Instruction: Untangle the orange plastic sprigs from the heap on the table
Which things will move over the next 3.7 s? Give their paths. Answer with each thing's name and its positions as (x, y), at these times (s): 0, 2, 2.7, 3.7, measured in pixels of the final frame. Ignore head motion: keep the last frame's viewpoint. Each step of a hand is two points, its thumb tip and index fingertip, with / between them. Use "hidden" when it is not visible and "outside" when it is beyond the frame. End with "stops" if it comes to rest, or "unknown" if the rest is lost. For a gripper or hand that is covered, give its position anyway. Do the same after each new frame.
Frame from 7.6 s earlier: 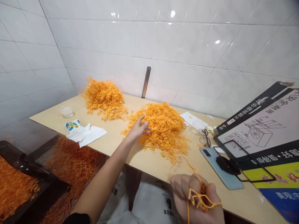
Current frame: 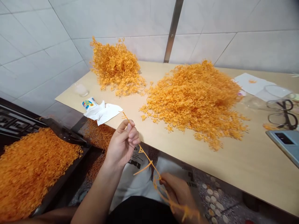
bare orange plastic stem: (151, 163) (114, 129) (131, 148) (96, 169)
left hand: (137, 126)/(133, 125) (88, 105)/(86, 104) (133, 135)/(133, 135) (91, 157)/(95, 157)
right hand: (164, 180)/(163, 193) (163, 181)/(160, 183) (155, 169)/(152, 169) (145, 175)/(143, 172)

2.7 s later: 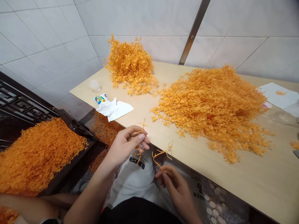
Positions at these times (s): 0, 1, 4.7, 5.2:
bare orange plastic stem: (141, 148) (101, 163) hidden hidden
left hand: (146, 135)/(146, 135) (97, 151)/(100, 151) (91, 115)/(91, 112) (137, 81)/(138, 80)
right hand: (163, 172)/(159, 171) (151, 176)/(148, 173) unknown

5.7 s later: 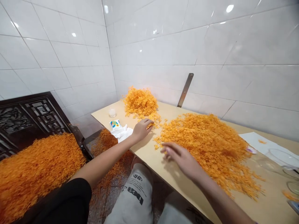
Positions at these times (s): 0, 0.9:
right hand: (164, 146)/(160, 147) (155, 133)/(156, 131)

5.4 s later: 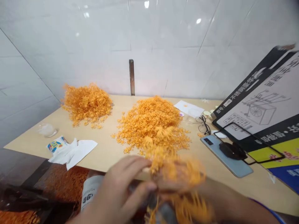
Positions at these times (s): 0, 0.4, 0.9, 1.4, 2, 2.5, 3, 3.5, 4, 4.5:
orange plastic sprig with florets: (172, 171) (205, 50) (192, 91) (186, 98) (150, 94) (181, 109) (168, 121) (168, 119) (170, 122) (167, 124)
left hand: (154, 191)/(155, 169) (174, 57)/(164, 77) (178, 71)/(183, 73) (183, 68)/(192, 52) (148, 43)/(162, 35) (169, 53)/(174, 60) (159, 62)/(166, 66) (153, 59)/(155, 71) (153, 62)/(156, 62) (164, 61)/(166, 65)
right hand: (166, 176)/(161, 176) (212, 59)/(196, 64) (183, 71)/(181, 49) (179, 72)/(191, 44) (156, 82)/(154, 76) (169, 77)/(172, 95) (163, 83)/(168, 94) (161, 84)/(170, 96) (161, 87)/(171, 97) (157, 90)/(161, 98)

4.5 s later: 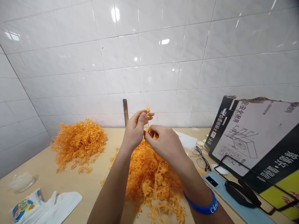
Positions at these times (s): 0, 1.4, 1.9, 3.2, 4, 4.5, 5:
orange plastic sprig with florets: (159, 169) (161, 171) (168, 168) (150, 166) (149, 167) (149, 143) (164, 146)
left hand: (147, 111)/(151, 111) (151, 113)/(166, 122) (143, 114)/(144, 108) (144, 125)/(137, 114) (126, 108)/(130, 115) (142, 117)/(151, 119) (150, 147)/(153, 146)
right hand: (146, 131)/(150, 138) (149, 129)/(157, 144) (158, 118)/(159, 133) (148, 128)/(157, 138) (141, 133)/(156, 145) (155, 117)/(153, 122) (177, 109)/(172, 116)

